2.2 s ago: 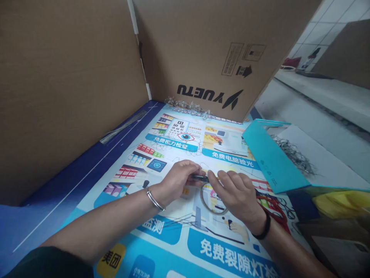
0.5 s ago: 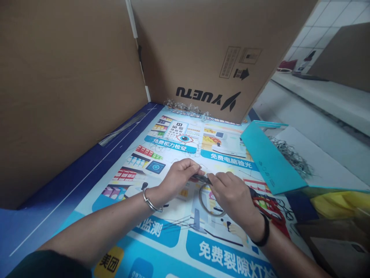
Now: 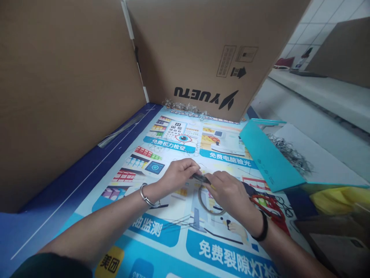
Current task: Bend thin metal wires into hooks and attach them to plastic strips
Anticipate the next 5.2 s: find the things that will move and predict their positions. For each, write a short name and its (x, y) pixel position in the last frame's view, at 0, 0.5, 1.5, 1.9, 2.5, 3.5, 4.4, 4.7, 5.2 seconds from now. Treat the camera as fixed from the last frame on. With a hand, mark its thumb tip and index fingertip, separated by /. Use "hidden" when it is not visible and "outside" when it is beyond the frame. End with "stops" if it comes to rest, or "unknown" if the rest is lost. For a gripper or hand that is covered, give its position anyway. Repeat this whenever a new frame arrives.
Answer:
thin metal wire hook: hidden hidden (187, 174) (187, 175) (188, 175) (193, 169) (195, 171) (198, 170) (194, 170)
right hand: (207, 183)/(207, 177) (210, 179)/(208, 173) (210, 181)/(208, 174) (210, 181)/(207, 174) (209, 182)/(207, 175) (212, 179)/(210, 172) (211, 181)/(209, 179) (211, 181)/(210, 179) (213, 178)/(212, 171)

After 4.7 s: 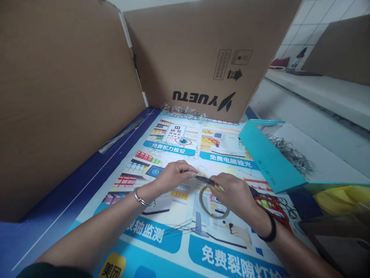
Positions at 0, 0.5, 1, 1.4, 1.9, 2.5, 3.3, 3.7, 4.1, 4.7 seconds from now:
yellow-handled pliers: (209, 181) (210, 179) (207, 182) (206, 183) (207, 183) (208, 187) (207, 182) (202, 187) stops
thin metal wire hook: (198, 173) (194, 173) (194, 176) stops
left hand: (194, 174)/(197, 174) (190, 165)/(189, 169) (193, 167)/(191, 174) (194, 169)/(191, 176) (196, 169)/(192, 175) (195, 175)/(194, 179) (193, 172)/(191, 175) (196, 176)/(193, 180) (198, 176)/(195, 181) (196, 174)/(193, 178)
right hand: (212, 184)/(210, 181) (214, 180)/(212, 174) (216, 182)/(210, 176) (216, 182)/(210, 177) (215, 183)/(210, 178) (211, 190)/(212, 190) (212, 183)/(209, 177) (212, 187)/(205, 181) stops

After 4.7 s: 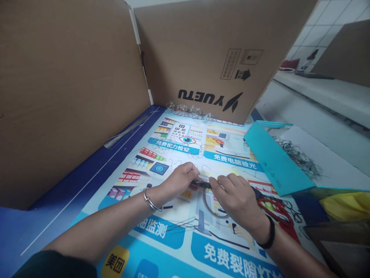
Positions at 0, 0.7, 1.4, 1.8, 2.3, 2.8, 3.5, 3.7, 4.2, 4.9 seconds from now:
yellow-handled pliers: (207, 185) (207, 187) (204, 192) (218, 172) (221, 172) (222, 172) (218, 175) (220, 173) (222, 172) (224, 171)
thin metal wire hook: (199, 176) (199, 178) (197, 187) (180, 160) (178, 168) (173, 160) (172, 165) (173, 166) (172, 166) (175, 171)
left hand: (201, 172)/(197, 176) (198, 173)/(200, 179) (194, 183)/(198, 186) (178, 159)/(180, 163) (175, 168)/(176, 168) (168, 158)/(170, 158) (169, 163)/(169, 166) (168, 163)/(169, 166) (168, 161)/(167, 166) (166, 158)/(165, 161)
right hand: (215, 187)/(211, 181) (210, 190)/(210, 185) (208, 196)/(207, 190) (217, 178)/(220, 171) (223, 175)/(226, 172) (223, 175)/(225, 173) (220, 178)/(222, 174) (222, 176)/(224, 174) (224, 175)/(226, 174) (226, 175)/(229, 174)

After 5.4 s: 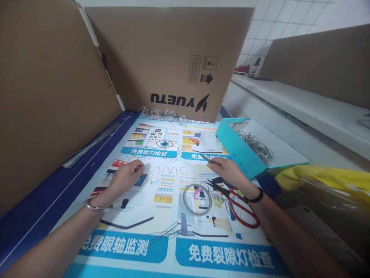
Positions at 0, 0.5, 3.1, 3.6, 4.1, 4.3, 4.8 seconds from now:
yellow-handled pliers: (214, 162) (205, 174) (195, 157) stops
right hand: (209, 164)/(210, 168) (205, 184)/(207, 175) (198, 161)/(198, 158) stops

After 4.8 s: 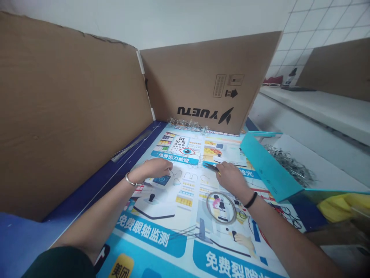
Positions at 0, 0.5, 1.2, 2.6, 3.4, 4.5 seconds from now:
yellow-handled pliers: (214, 168) (215, 169) (214, 169) (214, 168) (215, 169) (201, 175)
clear plastic strip with wire: hidden hidden hidden hidden (167, 169) (186, 169)
left hand: (169, 171)/(168, 173) (169, 170)/(168, 173) (168, 170)/(166, 174) (163, 171)/(162, 175) (159, 174)/(159, 178) (180, 168)/(181, 170)
right hand: (219, 172)/(218, 170) (218, 172)/(219, 170) (218, 172)/(218, 169) (219, 172)/(218, 169) (218, 172)/(218, 169) (199, 180)/(199, 177)

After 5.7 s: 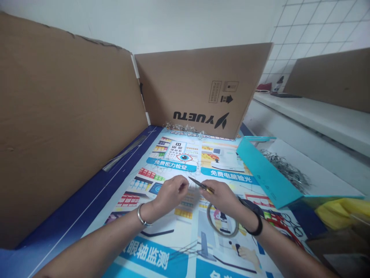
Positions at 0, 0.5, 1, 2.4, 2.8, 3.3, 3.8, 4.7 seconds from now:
yellow-handled pliers: (202, 185) (217, 170) stops
clear plastic strip with wire: (189, 185) (165, 158) (161, 163) (161, 164) (164, 164) (153, 161) hidden hidden
left hand: (183, 186)/(187, 188) (163, 161)/(165, 161) (157, 167)/(163, 167) (155, 166)/(161, 165) (156, 167)/(163, 167) (148, 164)/(153, 161) (150, 174)/(162, 167) (187, 169)/(187, 172)
right hand: (202, 190)/(203, 194) (215, 173)/(215, 176) (216, 172)/(217, 175) (217, 172)/(216, 173) stops

